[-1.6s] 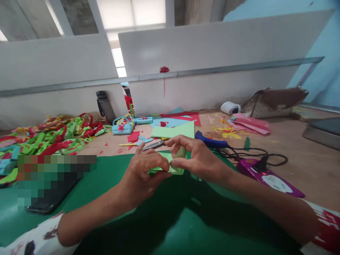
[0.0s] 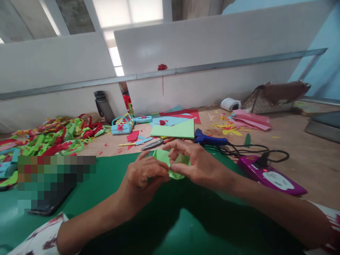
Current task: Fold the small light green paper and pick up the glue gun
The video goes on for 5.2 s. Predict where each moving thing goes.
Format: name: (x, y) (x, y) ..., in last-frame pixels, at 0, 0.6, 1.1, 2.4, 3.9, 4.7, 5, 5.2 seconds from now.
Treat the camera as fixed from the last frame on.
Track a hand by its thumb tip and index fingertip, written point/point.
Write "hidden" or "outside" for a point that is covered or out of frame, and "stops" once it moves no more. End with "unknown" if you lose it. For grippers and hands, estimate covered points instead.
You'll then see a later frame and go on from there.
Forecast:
small light green folded paper: (169, 162) (169, 162) (168, 163) (171, 163) (164, 153) (165, 155) (164, 156) (162, 157)
left hand: (169, 175)/(169, 182) (169, 176)/(170, 186) (168, 179)/(173, 188) (169, 177)/(169, 185) (163, 161)/(155, 150) (168, 170)/(165, 172) (164, 165)/(160, 177) (162, 165)/(158, 175)
right hand: (170, 165)/(162, 152) (177, 173)/(160, 151) (180, 178)/(157, 156) (181, 173)/(161, 153) (173, 163)/(175, 166) (175, 163)/(177, 169) stops

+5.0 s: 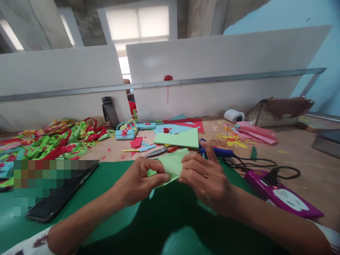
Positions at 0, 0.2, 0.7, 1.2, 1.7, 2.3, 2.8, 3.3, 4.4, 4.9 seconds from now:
small light green folded paper: (171, 166) (169, 167) (168, 168) (170, 166) (170, 167) (176, 180) (176, 184) stops
left hand: (171, 176)/(167, 188) (170, 175)/(165, 186) (165, 176)/(163, 172) (169, 181)/(171, 181) (170, 180)/(172, 187) (175, 195)/(170, 191) (181, 204)/(183, 205) (181, 205)/(184, 202) (186, 211)/(183, 208) (183, 206)/(184, 200)
right hand: (185, 173)/(184, 182) (182, 173)/(183, 182) (182, 171)/(186, 179) (183, 171)/(186, 179) (179, 176)/(183, 180) (182, 179)/(168, 155) (183, 189)/(165, 161) (182, 184)/(164, 161) (181, 183)/(164, 161) (180, 179)/(165, 154)

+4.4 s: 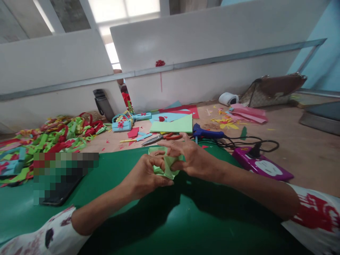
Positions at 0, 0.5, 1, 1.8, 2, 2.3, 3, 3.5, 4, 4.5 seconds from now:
small light green folded paper: (166, 163) (165, 162) (160, 150) (161, 153) (161, 152) (160, 150) (159, 150) (160, 151) stops
left hand: (177, 184)/(174, 182) (173, 180)/(174, 176) (170, 165)/(169, 158) (164, 157)/(157, 167) (158, 151)/(154, 165) (167, 174)/(156, 163) (157, 157)/(155, 157) (161, 161)/(160, 166) stops
right hand: (173, 163)/(156, 145) (172, 160)/(156, 139) (170, 159)/(169, 161) (177, 156)/(171, 163) (177, 155)/(170, 161) (176, 153)/(172, 159) (174, 154)/(173, 160) (170, 157)/(171, 160) (169, 161)/(170, 162) (168, 161)/(170, 164)

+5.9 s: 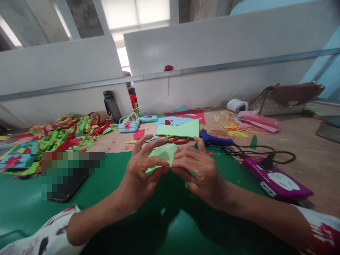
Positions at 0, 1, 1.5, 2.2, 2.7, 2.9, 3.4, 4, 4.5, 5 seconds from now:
small light green folded paper: (164, 155) (165, 153) (166, 152) (166, 152) (166, 156) (168, 154) (174, 145) (169, 143) (162, 143) (159, 144)
blue hot glue gun: (210, 139) (210, 139) (210, 139) (210, 139) (210, 139) (210, 139) (208, 135) (206, 134) (194, 133) (195, 134)
left hand: (165, 163)/(171, 165) (162, 161)/(166, 170) (163, 160)/(167, 165) (156, 157)/(160, 163) (164, 163)/(169, 156) (164, 162)/(169, 153) (171, 153)/(173, 153) (166, 152)/(169, 151) (158, 148)/(160, 145) (153, 150)/(155, 131)
right hand: (176, 164)/(174, 172) (180, 162)/(174, 167) (180, 161)/(174, 166) (181, 158)/(179, 163) (179, 161)/(177, 165) (178, 163)/(175, 165) (203, 141)/(204, 138) (210, 141)/(210, 133) (192, 145)/(191, 144) (201, 149)/(195, 154)

